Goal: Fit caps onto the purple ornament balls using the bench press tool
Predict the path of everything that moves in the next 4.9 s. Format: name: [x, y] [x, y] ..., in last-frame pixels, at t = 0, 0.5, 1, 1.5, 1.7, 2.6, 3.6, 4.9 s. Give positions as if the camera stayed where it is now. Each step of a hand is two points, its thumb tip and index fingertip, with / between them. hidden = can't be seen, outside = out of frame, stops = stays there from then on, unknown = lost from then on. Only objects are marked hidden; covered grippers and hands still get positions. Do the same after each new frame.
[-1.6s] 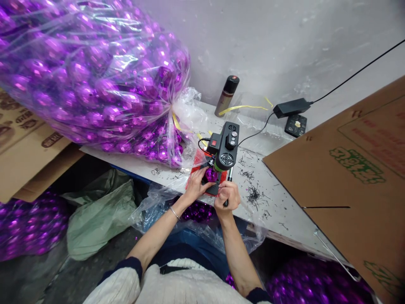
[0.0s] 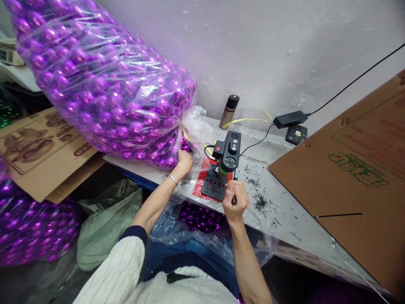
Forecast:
shiny purple ornament ball: hidden [189, 164] [202, 179] [215, 180] [217, 182] [218, 181] [218, 181] hidden
left hand: [192, 157]/[192, 160] [188, 167]/[190, 163] [203, 180]/[203, 173] [218, 187]/[214, 173] [221, 187]/[217, 174] [221, 186]/[216, 175] [221, 186]/[216, 175] [203, 158]/[198, 153]

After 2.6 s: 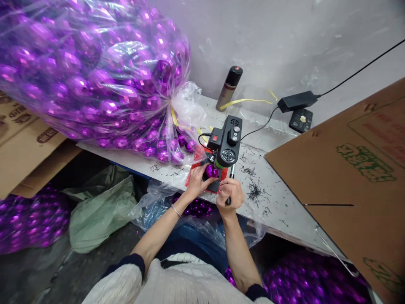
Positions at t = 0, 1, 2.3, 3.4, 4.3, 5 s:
shiny purple ornament ball: [190, 146] [190, 146] [189, 142] [210, 171] stops
black bench press lever: [228, 199] [226, 198] [231, 198] [240, 195] [228, 199] [227, 199]
left hand: [215, 177]/[210, 164] [215, 176]/[210, 164] [196, 145]/[190, 139] [214, 179]/[208, 164] stops
right hand: [225, 187]/[219, 190] [224, 189]/[217, 190] [228, 183]/[220, 189] [235, 178]/[226, 183] [226, 187]/[219, 190] [225, 188]/[218, 191]

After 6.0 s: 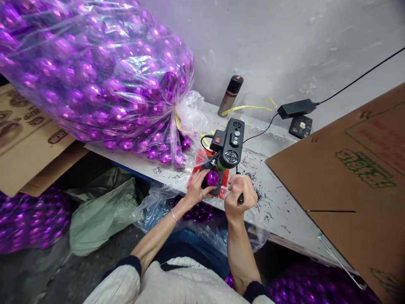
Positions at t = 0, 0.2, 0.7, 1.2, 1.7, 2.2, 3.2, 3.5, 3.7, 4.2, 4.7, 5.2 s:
shiny purple ornament ball: [213, 178] [205, 216] hidden hidden hidden hidden hidden hidden hidden hidden hidden hidden
shiny purple ornament ball: [186, 144] [186, 144] [182, 142] [183, 146] [198, 179] [210, 175] [214, 173] [214, 173] [214, 173] [213, 174] [210, 203] hidden
black bench press lever: [240, 198] [234, 201] [231, 200] [229, 200] [230, 200] [230, 201] [230, 202] [229, 202] [228, 202] [227, 201] [238, 199] [232, 200]
left hand: [215, 191]/[211, 173] [207, 225]/[208, 205] [188, 150]/[189, 145] [189, 149]/[184, 138] [194, 173]/[195, 163] [213, 178]/[208, 165] [216, 181]/[212, 166] [216, 181]/[212, 167] [216, 181]/[212, 167] [216, 181]/[212, 167] [213, 212]/[210, 191] [187, 145]/[187, 144]
right hand: [235, 182]/[227, 190] [231, 185]/[223, 191] [229, 186]/[222, 193] [227, 186]/[221, 192] [227, 186]/[221, 192] [227, 186]/[220, 190] [227, 188]/[220, 192] [226, 190]/[220, 192] [226, 191]/[220, 192] [225, 192]/[219, 194] [236, 182]/[227, 190] [230, 185]/[223, 193]

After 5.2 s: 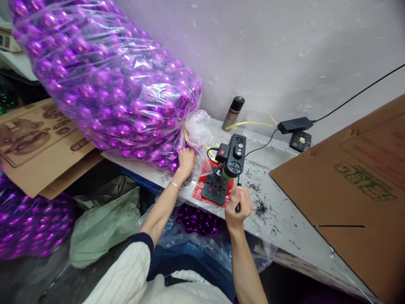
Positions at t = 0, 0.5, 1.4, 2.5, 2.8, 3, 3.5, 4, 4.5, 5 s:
shiny purple ornament ball: [189, 150] [194, 155] [215, 183] [215, 180] [216, 183] [215, 181] [213, 180] [219, 183] stops
black bench press lever: [238, 207] [237, 206] [245, 202] [244, 205] [244, 205] [243, 205] [243, 205] [243, 205] [241, 206] [235, 208]
left hand: [193, 156]/[194, 154] [198, 162]/[194, 150] [218, 188]/[215, 176] [217, 185]/[213, 175] [218, 188]/[215, 178] [218, 185]/[215, 176] [214, 181]/[213, 178] [222, 188]/[218, 177] stops
right hand: [236, 192]/[229, 199] [235, 193]/[228, 198] [241, 187]/[232, 192] [239, 189]/[231, 194] [238, 189]/[231, 194] [238, 189]/[231, 195] [238, 189]/[231, 194] [238, 189]/[231, 193] [236, 191]/[229, 194] [233, 196]/[227, 200]

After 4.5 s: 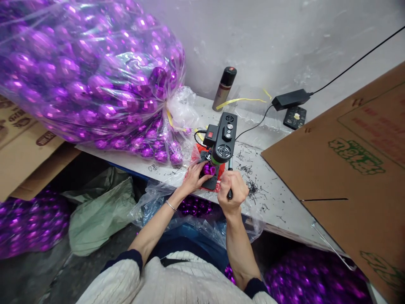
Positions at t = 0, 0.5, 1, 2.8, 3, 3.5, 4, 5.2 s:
shiny purple ornament ball: hidden hidden hidden hidden [187, 135] [181, 148] [194, 169] [208, 169]
left hand: [211, 175]/[208, 162] [211, 175]/[208, 163] [211, 176]/[208, 163] [189, 134]/[190, 132] [188, 137]/[189, 135] [180, 145]/[183, 142] [189, 165]/[195, 165] [211, 177]/[206, 162]

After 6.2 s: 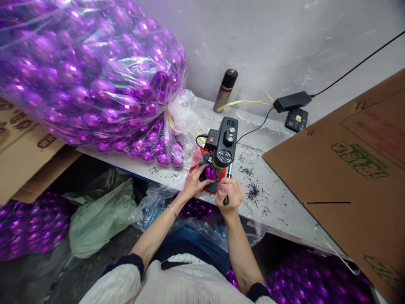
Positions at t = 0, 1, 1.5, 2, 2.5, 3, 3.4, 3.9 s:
shiny purple ornament ball: hidden hidden hidden hidden hidden [187, 169] [193, 175] [194, 169]
black bench press lever: [226, 199] [224, 199] [236, 193] [228, 198] [227, 197] [230, 196] [230, 197] [236, 193]
left hand: [213, 180]/[209, 165] [212, 180]/[209, 165] [212, 190]/[206, 171] [186, 157]/[192, 151] [185, 149]/[182, 149] [182, 166]/[187, 164] [194, 173]/[195, 169] [193, 169]/[194, 168]
right hand: [223, 185]/[218, 191] [222, 189]/[216, 191] [232, 178]/[222, 185] [226, 183]/[218, 189] [223, 183]/[217, 188] [225, 182]/[218, 187] [226, 181]/[220, 188] [230, 177]/[224, 186]

